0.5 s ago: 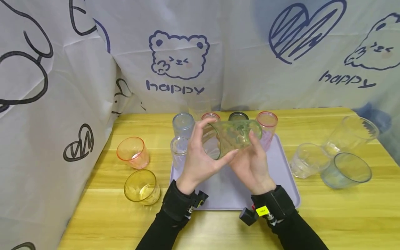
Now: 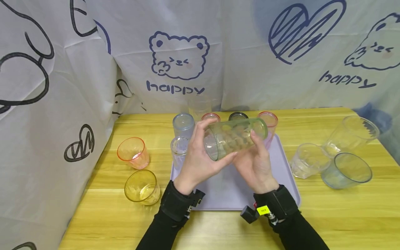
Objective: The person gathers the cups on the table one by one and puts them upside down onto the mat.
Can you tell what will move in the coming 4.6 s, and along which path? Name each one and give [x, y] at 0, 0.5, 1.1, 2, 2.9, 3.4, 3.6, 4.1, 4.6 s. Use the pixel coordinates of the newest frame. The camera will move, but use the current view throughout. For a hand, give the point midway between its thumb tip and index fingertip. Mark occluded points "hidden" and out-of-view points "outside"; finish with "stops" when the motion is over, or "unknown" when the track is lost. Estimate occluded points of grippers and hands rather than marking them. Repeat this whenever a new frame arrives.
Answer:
green glass cup: [236, 136] [239, 137] [242, 139] [243, 143] [222, 152] [216, 156] stops
left hand: [224, 136] [224, 140] [228, 143] [230, 145] [193, 136] [190, 140] [190, 141] [188, 144] [190, 145]
right hand: [242, 126] [242, 127] [245, 125] [244, 128] [217, 141] [211, 146] [210, 147] [216, 153] [212, 154]

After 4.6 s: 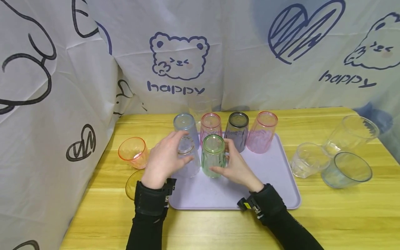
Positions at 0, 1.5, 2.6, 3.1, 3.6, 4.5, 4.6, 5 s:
left hand: [190, 144] [194, 141] [211, 135] [237, 143] [274, 142] [303, 140] stops
right hand: [213, 153] [213, 149] [240, 131] [262, 140] [308, 128] [357, 116] [356, 117] [345, 120]

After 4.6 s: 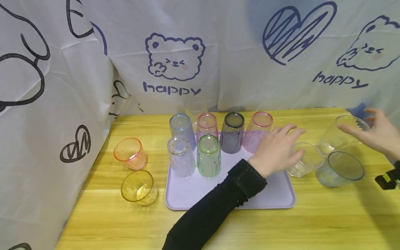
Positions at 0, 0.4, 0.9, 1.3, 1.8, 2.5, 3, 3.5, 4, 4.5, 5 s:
clear glass cup: [343, 135] [341, 135] [339, 135] [337, 125] [318, 110] [270, 123] [255, 131] [248, 134] [245, 134] [241, 136] [238, 141]
left hand: [297, 139] [298, 139] [299, 139] [293, 135] [274, 124] [230, 116] [225, 121] [234, 131] [232, 130] [230, 129] [238, 134]
right hand: [349, 117] [338, 120] [335, 127] [334, 117] [322, 102] [280, 117] [262, 125] [254, 128] [252, 128] [250, 133] [236, 146]

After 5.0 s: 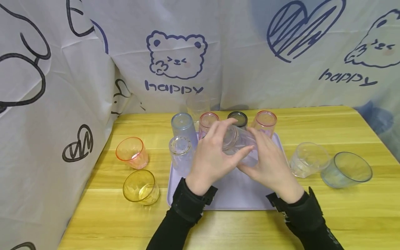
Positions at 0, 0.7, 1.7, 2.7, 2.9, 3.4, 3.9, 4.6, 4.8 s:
clear glass cup: [241, 143] [242, 147] [241, 153] [239, 156] stops
left hand: [241, 134] [244, 135] [212, 142] [207, 144] [203, 143] [205, 144] [205, 145] [207, 143] [208, 142]
right hand: [238, 146] [237, 149] [233, 153] [237, 154] [238, 154] [238, 153] [238, 153] [238, 150] [238, 148]

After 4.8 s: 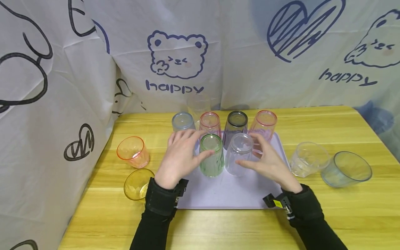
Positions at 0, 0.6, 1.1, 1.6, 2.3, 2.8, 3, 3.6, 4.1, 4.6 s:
tall clear glass cup: [199, 109] [199, 109] [199, 109] [199, 109] [199, 111] [189, 110] [179, 110] [174, 112] [174, 100] [185, 87]
left hand: [208, 141] [197, 137] [186, 112] [204, 91] [209, 97] [197, 101] [187, 102] [183, 105] [177, 91] [186, 82]
right hand: [239, 147] [244, 134] [235, 115] [232, 106] [228, 108] [228, 110] [225, 112] [222, 114] [223, 116] [227, 121]

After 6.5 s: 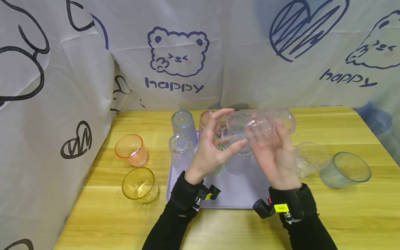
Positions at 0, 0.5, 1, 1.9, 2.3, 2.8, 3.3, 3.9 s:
tall clear glass cup: [258, 127] [258, 128] [263, 129] [295, 132] [302, 140] [280, 150] [272, 153] [270, 153]
left hand: [234, 125] [235, 126] [237, 127] [239, 142] [239, 151] stops
right hand: [266, 116] [266, 118] [272, 115] [299, 122] [289, 135] [272, 141] [265, 143] [264, 143]

